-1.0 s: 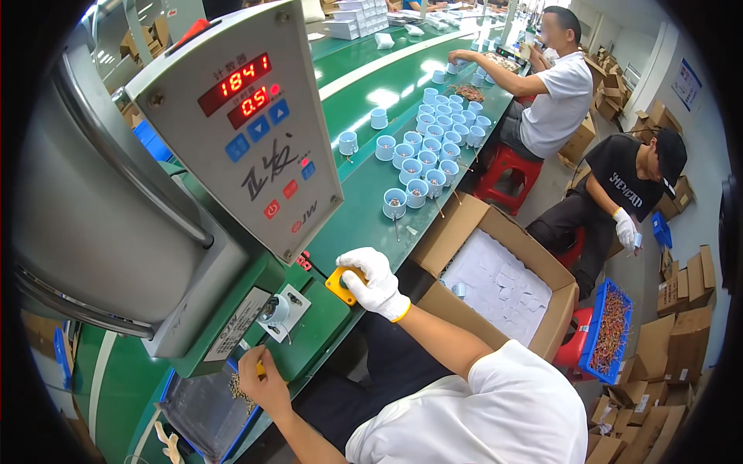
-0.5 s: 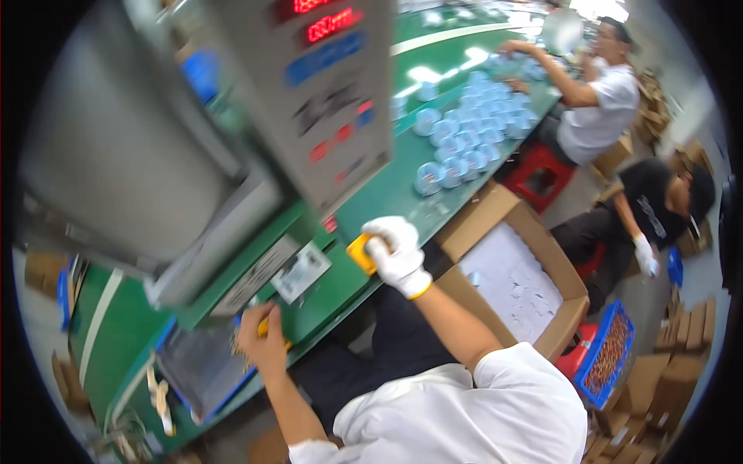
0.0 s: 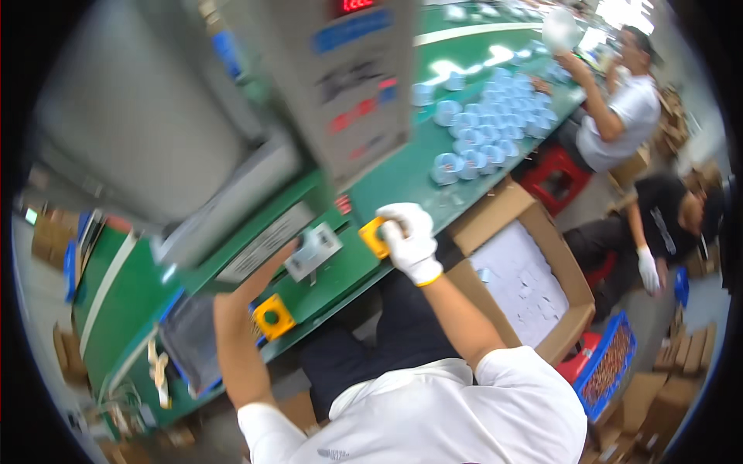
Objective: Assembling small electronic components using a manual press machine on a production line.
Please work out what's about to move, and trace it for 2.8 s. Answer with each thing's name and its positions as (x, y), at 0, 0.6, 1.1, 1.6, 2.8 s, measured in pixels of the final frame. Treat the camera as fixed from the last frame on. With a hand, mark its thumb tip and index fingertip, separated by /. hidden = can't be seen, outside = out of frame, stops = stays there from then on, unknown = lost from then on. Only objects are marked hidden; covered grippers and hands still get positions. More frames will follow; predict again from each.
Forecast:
left hand: (292, 243)/(284, 238) (283, 238)/(276, 236) (266, 283)/(258, 268) (261, 317)/(259, 316) (247, 307)/(245, 305)
right hand: (389, 225)/(384, 216) (385, 227)/(382, 216) (384, 235)/(380, 228) (378, 243)/(379, 235) (361, 243)/(365, 212)

